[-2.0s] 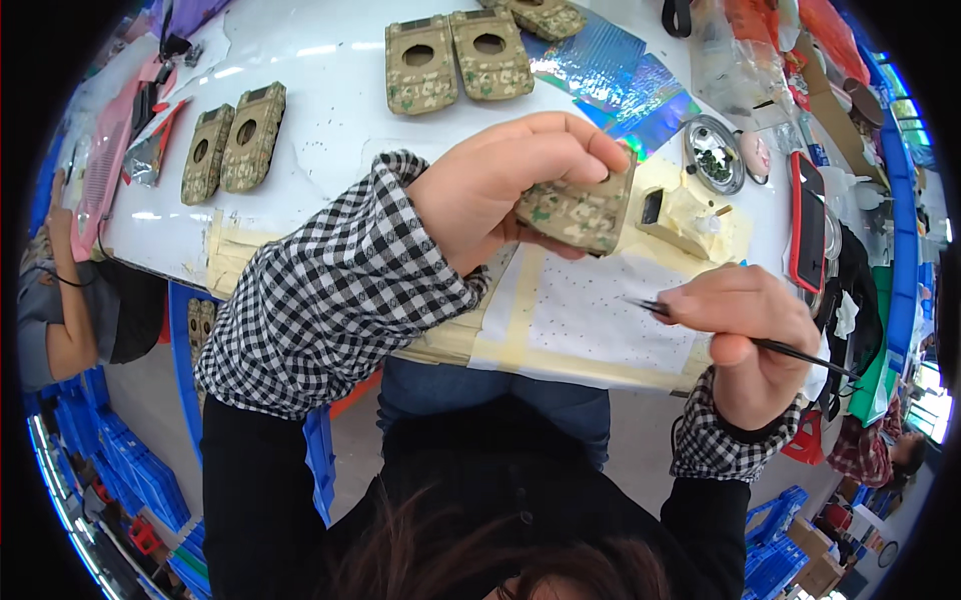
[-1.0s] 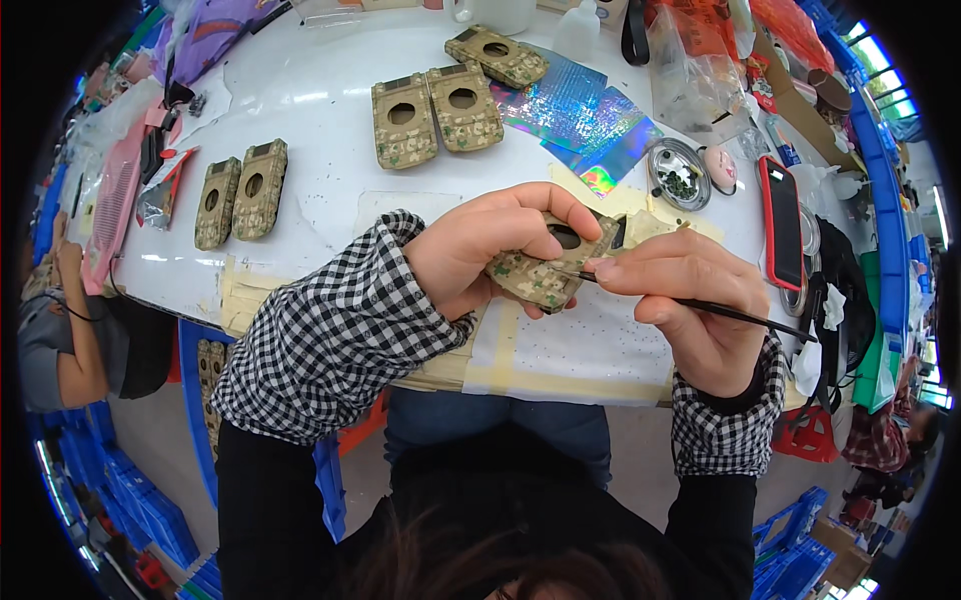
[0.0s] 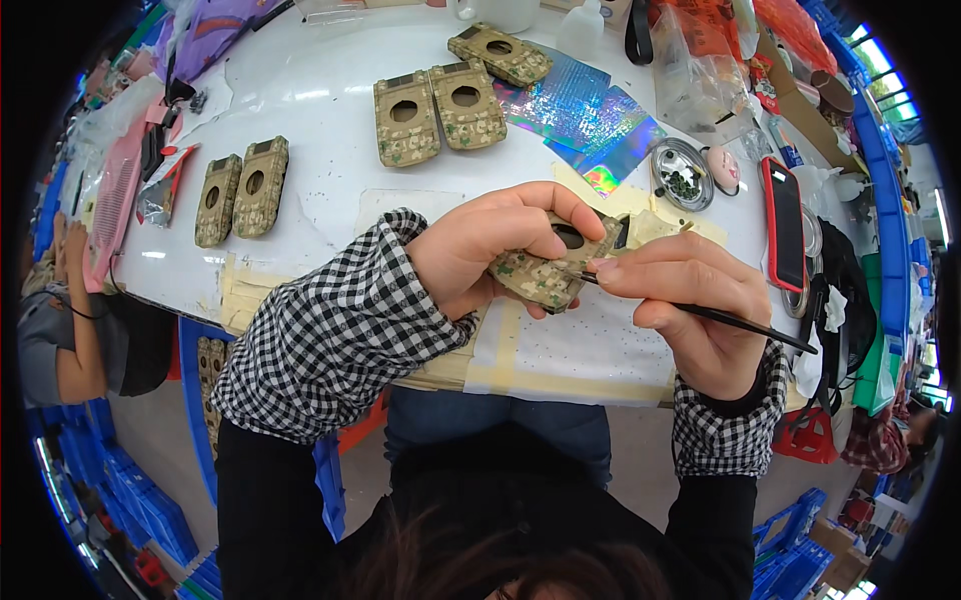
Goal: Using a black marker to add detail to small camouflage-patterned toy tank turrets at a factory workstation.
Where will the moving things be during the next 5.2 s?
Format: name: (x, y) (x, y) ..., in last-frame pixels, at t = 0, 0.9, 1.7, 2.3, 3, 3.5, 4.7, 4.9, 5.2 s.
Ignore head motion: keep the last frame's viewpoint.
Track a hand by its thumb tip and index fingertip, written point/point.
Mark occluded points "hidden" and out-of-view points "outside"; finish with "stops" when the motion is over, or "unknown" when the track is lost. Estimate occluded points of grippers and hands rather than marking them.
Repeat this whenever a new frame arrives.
left hand: (558, 241)/(590, 235) (553, 258)/(597, 225) (552, 260)/(597, 223) stops

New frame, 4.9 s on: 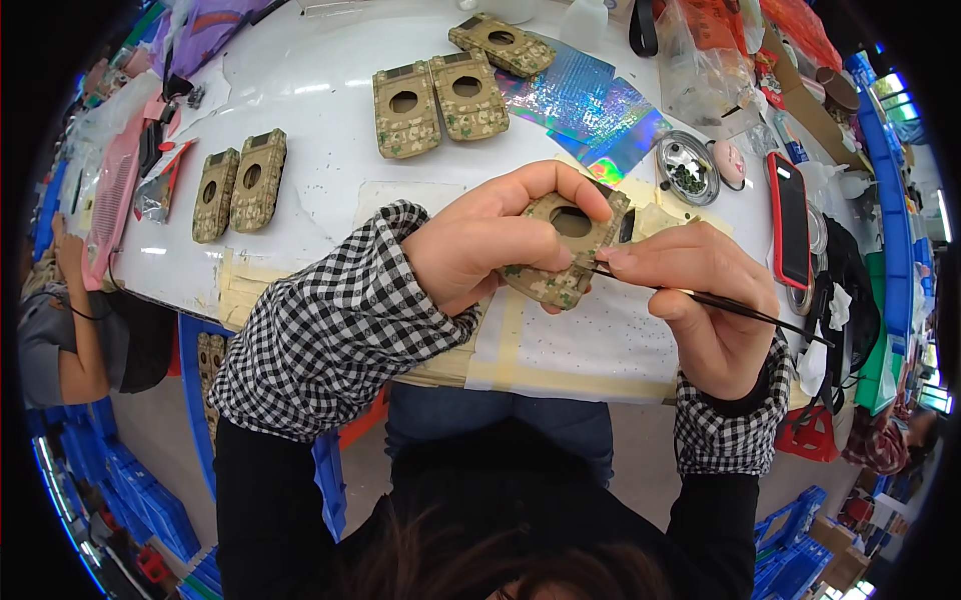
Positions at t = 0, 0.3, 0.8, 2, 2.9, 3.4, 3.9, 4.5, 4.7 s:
camouflage toy tank hull: (565, 246) (564, 246) (569, 237) (317, 196) stops
camouflage toy tank hull: (215, 195) (215, 195) (215, 195) (215, 195) (215, 195) (215, 195) (215, 195) (171, 254) (153, 279)
black tweezers: (704, 298) (704, 299) (738, 287) (764, 298) (757, 293) (753, 288) (771, 274) (748, 303) (745, 318)
left hand: (562, 255)/(600, 211) (562, 255)/(600, 211) (568, 227)/(603, 202) (342, 231)/(293, 181) (180, 352)/(163, 337) (161, 439)/(150, 428) (155, 425)/(147, 407) (230, 221)/(166, 197) (220, 218)/(150, 213)
right hand: (627, 303)/(626, 267) (629, 303)/(627, 267) (700, 296)/(675, 245) (735, 260)/(712, 223) (735, 250)/(706, 209) (747, 268)/(717, 205) (768, 265)/(736, 207) (739, 306)/(720, 226) (730, 312)/(716, 233)

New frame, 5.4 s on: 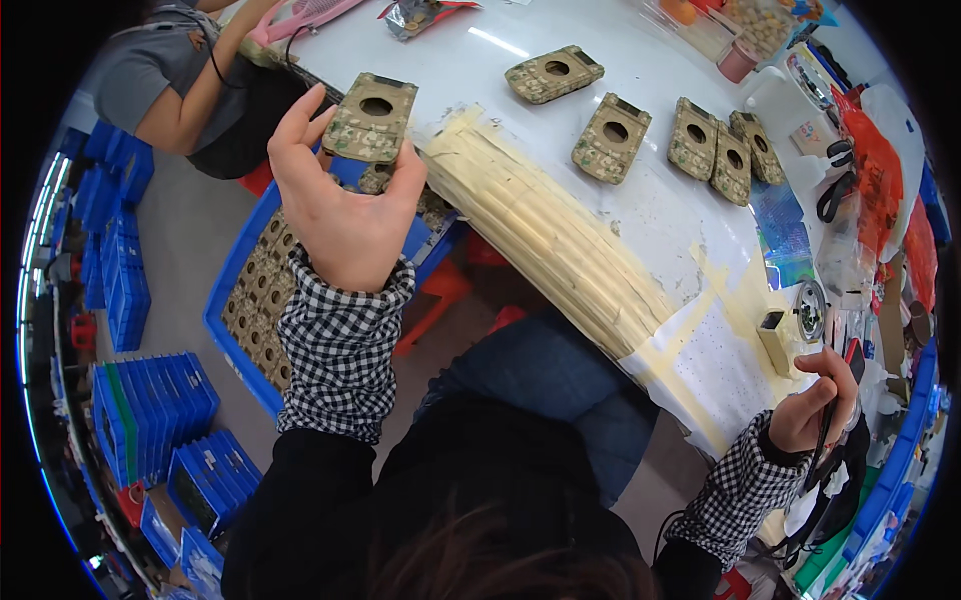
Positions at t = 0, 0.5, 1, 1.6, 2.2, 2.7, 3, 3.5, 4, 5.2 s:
camouflage toy tank hull: (369, 118) (522, 265) (435, 228) (347, 157) hidden hidden hidden hidden hidden hidden
camouflage toy tank hull: (554, 73) (554, 73) (554, 73) (554, 73) (554, 73) (554, 73) (557, 73) (309, 130) (331, 132) hidden
black tweezers: (829, 408) (831, 400) (828, 402) (839, 389) (832, 391) (830, 403) (831, 405) (828, 415) (833, 400) (823, 409)
left hand: (412, 143)/(330, 87) (534, 288)/(495, 213) (433, 254)/(371, 192) (357, 161)/(331, 142) (348, 159)/(332, 149) (391, 77)/(365, 42) (532, 101)/(552, 24) (310, 159)/(294, 116) (336, 154)/(319, 133) (326, 209)/(307, 201)
right hand: (833, 386)/(830, 346) (835, 367)/(829, 331) (833, 369)/(827, 335) (847, 365)/(840, 330) (839, 368)/(830, 330) (831, 385)/(830, 342) (831, 384)/(831, 343) (824, 422)/(831, 368) (834, 390)/(829, 351) (819, 395)/(823, 347)

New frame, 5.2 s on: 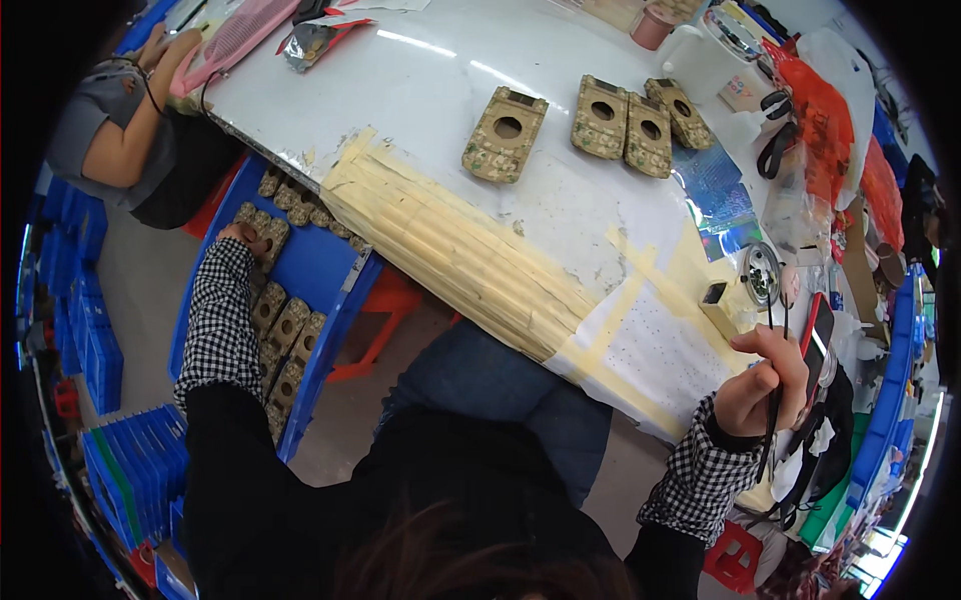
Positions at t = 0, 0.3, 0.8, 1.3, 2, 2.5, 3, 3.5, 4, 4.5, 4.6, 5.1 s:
camouflage toy tank hull: (505, 135) (505, 135) (505, 135) (505, 135) (508, 121) (497, 144) (585, 182) (442, 108) (405, 98) (373, 90) stops
bunch of three camouflage tank hulls: (261, 234) (229, 231) (407, 8) (537, 45) stops
black tweezers: (775, 390) (774, 399) (775, 394) (773, 394) (769, 398) (769, 399) (767, 399) (766, 400) (758, 392) (766, 399) (768, 403) (814, 400)
left hand: (265, 245)/(247, 240) (233, 240)/(218, 241) (382, 23)/outside (521, 52)/(513, 27) (498, 139)/(532, 40) (528, 129)/(528, 123) (574, 147)/(599, 167) (446, 88)/(450, 86) (454, 71)/(437, 38) (619, 127)/(588, 56) (620, 130)/(587, 56) (593, 93)/(580, 63)
right hand: (765, 378)/(768, 322) (765, 394)/(769, 337) (760, 401)/(762, 340) (743, 425)/(753, 366) (750, 418)/(754, 353) (742, 409)/(751, 354) (740, 403)/(749, 353) (737, 405)/(748, 355) (728, 400)/(740, 351) (735, 400)/(749, 355) (737, 398)/(752, 354) (809, 365)/(803, 354)

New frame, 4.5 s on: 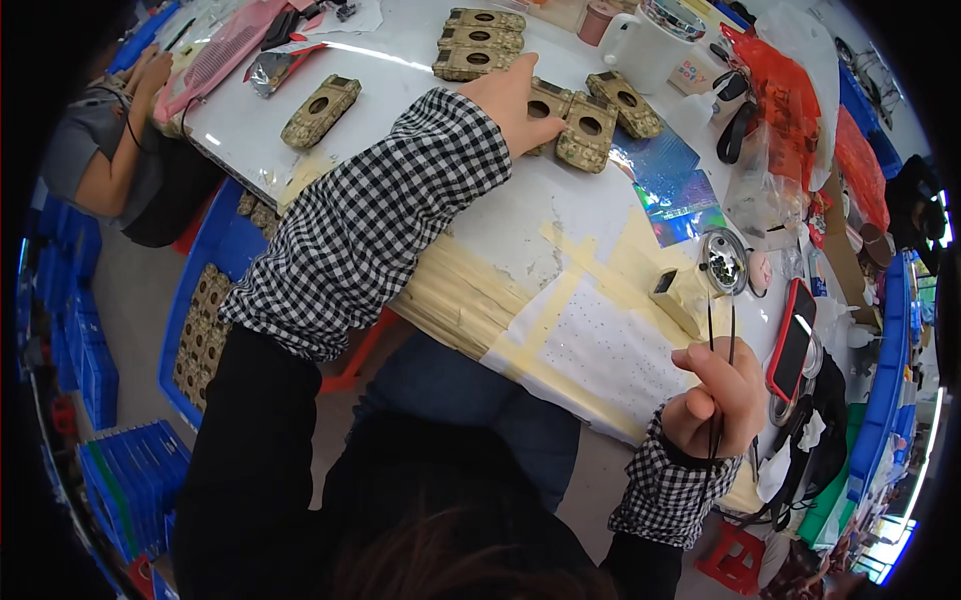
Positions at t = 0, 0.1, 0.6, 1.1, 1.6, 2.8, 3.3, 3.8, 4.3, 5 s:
camouflage toy tank hull: (542, 114) (544, 115) (510, 99) (645, 174) (661, 227) (661, 251) (667, 270) (667, 269) (666, 269) (664, 242)
black tweezers: (719, 393) (723, 397) (787, 392) (750, 341) (736, 334) (778, 378) (746, 343) (744, 342) (745, 341) (742, 353)
thin applicator needle: hidden hidden hidden (715, 295) (710, 295) (745, 317) (702, 290) (699, 289) (699, 289) (719, 303)
left hand: (561, 123)/(529, 57) (563, 127)/(528, 57) (500, 87)/(503, 62) (668, 156)/(669, 168) (638, 177)/(663, 187) (657, 208)/(668, 218) (665, 222)/(675, 234) (666, 222)/(676, 235) (665, 224)/(673, 232) (651, 197)/(667, 205)
right hand: (679, 395)/(698, 344) (682, 393)/(701, 342) (777, 352)/(770, 341) (735, 300)/(748, 287) (717, 305)/(729, 299) (756, 323)/(770, 315) (713, 304)/(723, 294) (712, 302)/(721, 292) (719, 304)/(724, 292) (731, 316)/(751, 300)

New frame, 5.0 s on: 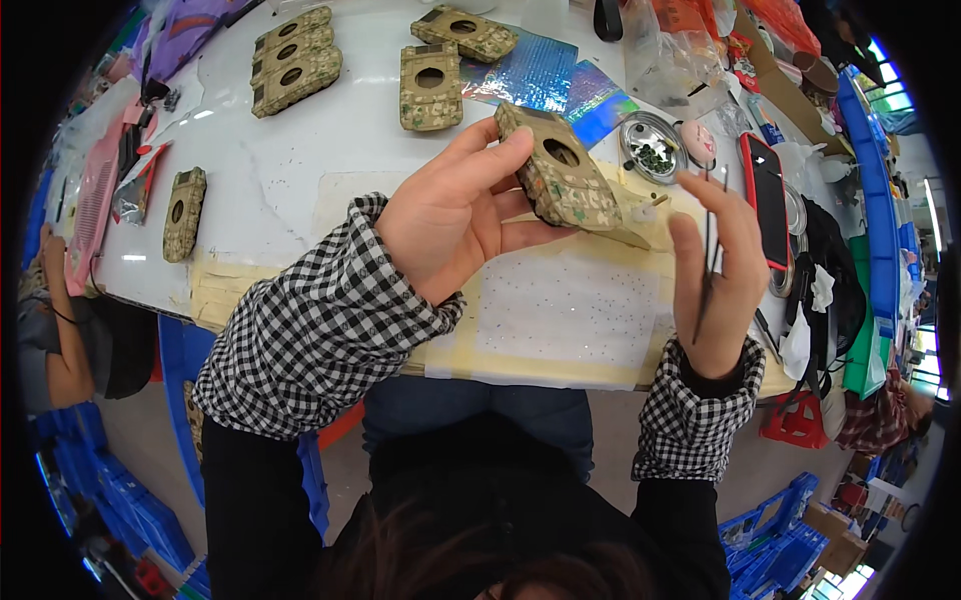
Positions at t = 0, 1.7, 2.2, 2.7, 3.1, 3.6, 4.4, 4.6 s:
black tweezers: (709, 255) (584, 319) (585, 319) (585, 320) (587, 319) (680, 337) (692, 241) (689, 240)
right hand: (678, 217)/(696, 188) (530, 326)/(529, 307) (531, 328)/(530, 308) (530, 329)/(529, 309) (534, 324)/(533, 307) (642, 339)/(622, 311) (655, 222)/(634, 202) (652, 222)/(630, 202)

